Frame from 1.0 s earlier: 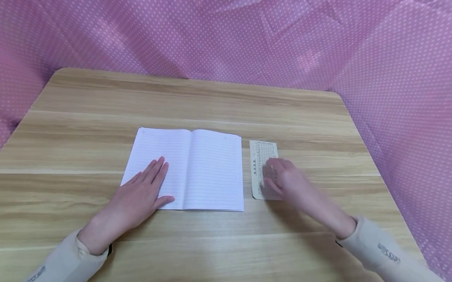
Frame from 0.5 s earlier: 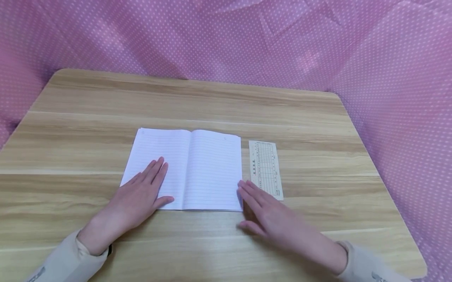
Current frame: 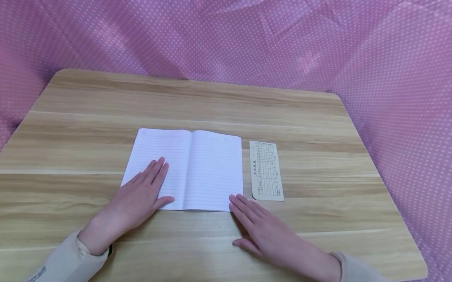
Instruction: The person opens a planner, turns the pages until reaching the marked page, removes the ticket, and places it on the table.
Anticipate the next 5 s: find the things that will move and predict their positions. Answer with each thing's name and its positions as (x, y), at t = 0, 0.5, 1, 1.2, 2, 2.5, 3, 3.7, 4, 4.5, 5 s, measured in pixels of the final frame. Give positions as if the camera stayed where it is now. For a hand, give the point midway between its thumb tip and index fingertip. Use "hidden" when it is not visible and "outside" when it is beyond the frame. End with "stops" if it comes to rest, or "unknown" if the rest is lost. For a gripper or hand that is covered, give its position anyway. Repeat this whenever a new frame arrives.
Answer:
white lined Gambit notebook: (186, 170) (186, 170) (186, 169) (186, 169) (186, 167) (191, 164) (198, 166) (207, 171) (212, 173) (215, 169) (216, 169)

